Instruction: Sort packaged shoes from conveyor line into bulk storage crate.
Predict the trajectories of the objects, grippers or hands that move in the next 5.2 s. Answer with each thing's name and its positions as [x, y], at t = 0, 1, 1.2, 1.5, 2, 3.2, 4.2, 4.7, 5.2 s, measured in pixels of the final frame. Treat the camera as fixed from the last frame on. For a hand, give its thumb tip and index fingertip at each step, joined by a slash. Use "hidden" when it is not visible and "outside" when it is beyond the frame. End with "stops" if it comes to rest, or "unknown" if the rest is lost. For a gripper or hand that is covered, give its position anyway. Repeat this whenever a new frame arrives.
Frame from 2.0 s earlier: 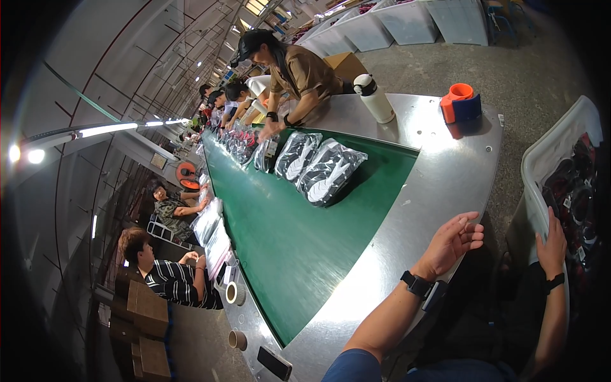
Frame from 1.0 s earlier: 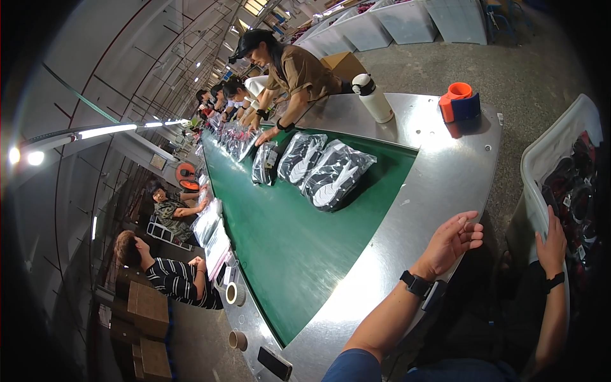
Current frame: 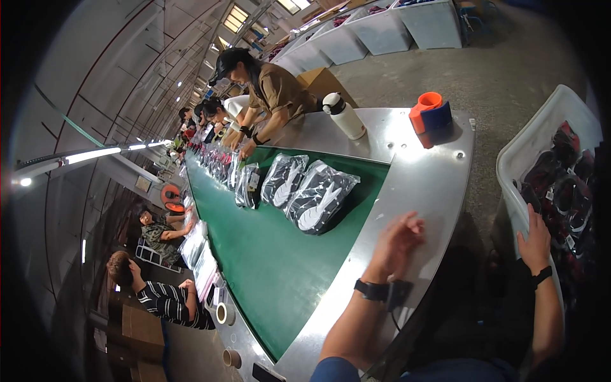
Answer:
bagged black and red shoes: [322, 198] [347, 242] [341, 243] [331, 227] [372, 236] [555, 181] [545, 173] stops
left hand: [403, 220]/[414, 212] [316, 273]/[339, 261] [311, 259]/[333, 249] [313, 229]/[321, 227] [341, 250]/[360, 237] [381, 257]/[392, 251] [381, 258]/[387, 255] [380, 261]/[385, 254] [366, 238]/[373, 233]
right hand: [524, 235]/[533, 203] [523, 236]/[534, 205] [521, 235]/[532, 205] [519, 235]/[531, 205] [515, 236]/[529, 211] [584, 210]/[578, 208] [527, 266]/[542, 244] [526, 266]/[540, 243] [528, 274]/[547, 244]

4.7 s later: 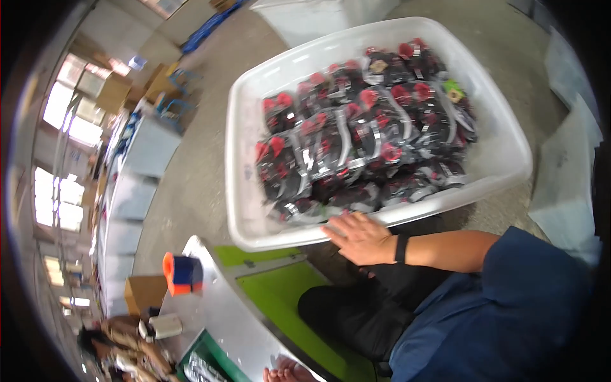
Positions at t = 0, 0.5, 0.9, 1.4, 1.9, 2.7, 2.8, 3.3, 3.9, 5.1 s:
bagged black and red shoes: [203, 370] [203, 370] [216, 368] [218, 372] [252, 373] [296, 307] [308, 294] [464, 154] [477, 160] [461, 164]
left hand: [275, 374]/[273, 365] [250, 377]/[251, 369] [224, 372]/[217, 376] [246, 370]/outside outside [272, 352]/[279, 316] [285, 341]/[292, 305] [293, 331]/[294, 306] [285, 327]/[287, 308] [299, 350]/[287, 310]
right hand: [343, 247]/[326, 226] [353, 244]/[332, 218] [356, 233]/[331, 212] [356, 228]/[330, 210] [357, 232]/[331, 212] [357, 343]/[303, 341] [370, 326]/[325, 320] [502, 170]/[487, 128] [509, 166]/[495, 147] [490, 173]/[484, 155]

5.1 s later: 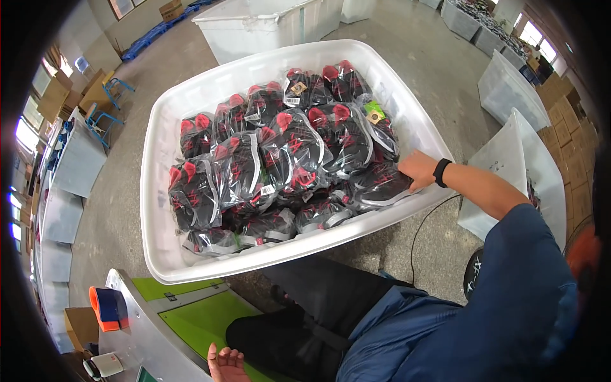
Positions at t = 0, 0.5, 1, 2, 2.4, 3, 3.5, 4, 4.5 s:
left hand: outside/[214, 346] [219, 362]/[217, 342] [214, 357]/[218, 341] [221, 369]/[210, 341] outside outside outside outside outside
right hand: [413, 190]/[406, 174] [402, 193]/[397, 176] [386, 201]/[384, 185] [307, 264]/[293, 245] [253, 274]/[235, 251] [264, 260]/[235, 239] [262, 256]/[234, 235] [268, 258]/[239, 236] [259, 268]/[232, 244]

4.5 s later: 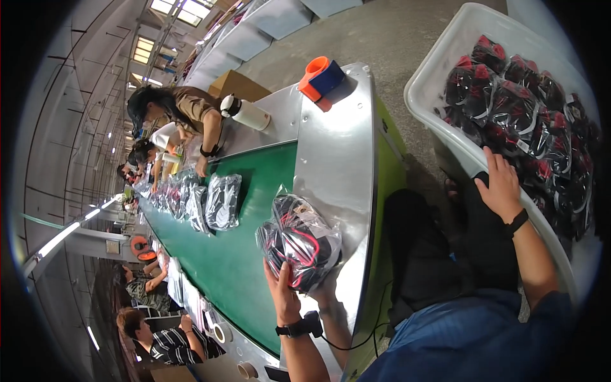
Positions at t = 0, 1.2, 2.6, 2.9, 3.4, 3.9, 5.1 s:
bagged black and red shoes: [299, 242] [550, 178] [537, 190] stops
bagged black and red shoes: [223, 201] [223, 201] [223, 201] [223, 201] [223, 201] [223, 201] [275, 228]
left hand: [278, 267]/[271, 253] [407, 230]/[395, 204] [418, 224]/[416, 209] [420, 226]/[417, 211] [419, 227]/[417, 212] [316, 215]/[304, 200] [255, 246]/[274, 230]
right hand: [483, 182]/[489, 147] [557, 224]/[565, 187] [509, 210]/[519, 194] [504, 203]/[513, 186] [503, 205]/[512, 187] [507, 206]/[517, 184] [513, 210]/[524, 192]

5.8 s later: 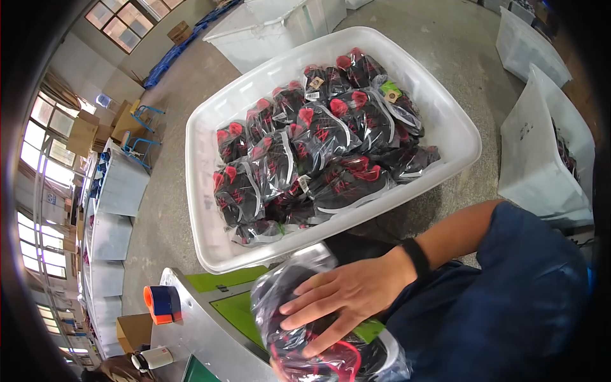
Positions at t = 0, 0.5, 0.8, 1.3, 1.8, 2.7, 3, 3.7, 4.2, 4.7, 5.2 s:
bagged black and red shoes: [349, 184] [349, 184] [349, 184] [349, 184] [349, 184] [349, 184] [338, 189] [329, 192] [325, 196] stops
bagged black and red shoes: [320, 320] [371, 141] [395, 157] [400, 152] [398, 155] [403, 155] [397, 150] stops
left hand: [271, 379]/[275, 358] [269, 348]/[281, 318] [266, 342]/[277, 318] [267, 341]/[277, 319] [264, 340]/[274, 319] [269, 336]/[276, 317] [266, 337]/[274, 318] [282, 327]/[286, 309] [248, 376]/[242, 360] outside outside
right hand: [344, 322]/[310, 342] [423, 168]/[407, 112] [429, 163]/[414, 133] [425, 167]/[408, 144] [399, 152]/[383, 132] [383, 164]/[371, 155] [340, 211]/[315, 207] [327, 212]/[312, 214] [295, 255]/[255, 239] stops

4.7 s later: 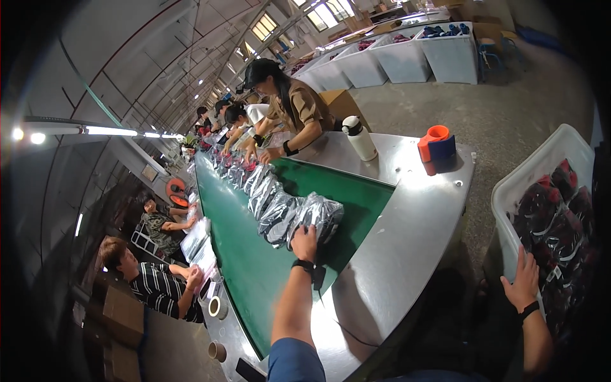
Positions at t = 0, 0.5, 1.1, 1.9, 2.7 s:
bagged black and red shoes: [316, 220] [361, 239] [346, 226] [487, 276] [546, 275]
left hand: [313, 226]/[302, 227] [355, 271]/[371, 263] [312, 233]/[326, 231] [425, 267]/[437, 264] [440, 280]/[445, 274]
right hand: [508, 281]/[526, 244] [511, 279]/[528, 245] [509, 277]/[524, 245] [507, 303]/[523, 264] [559, 270]/[563, 268]

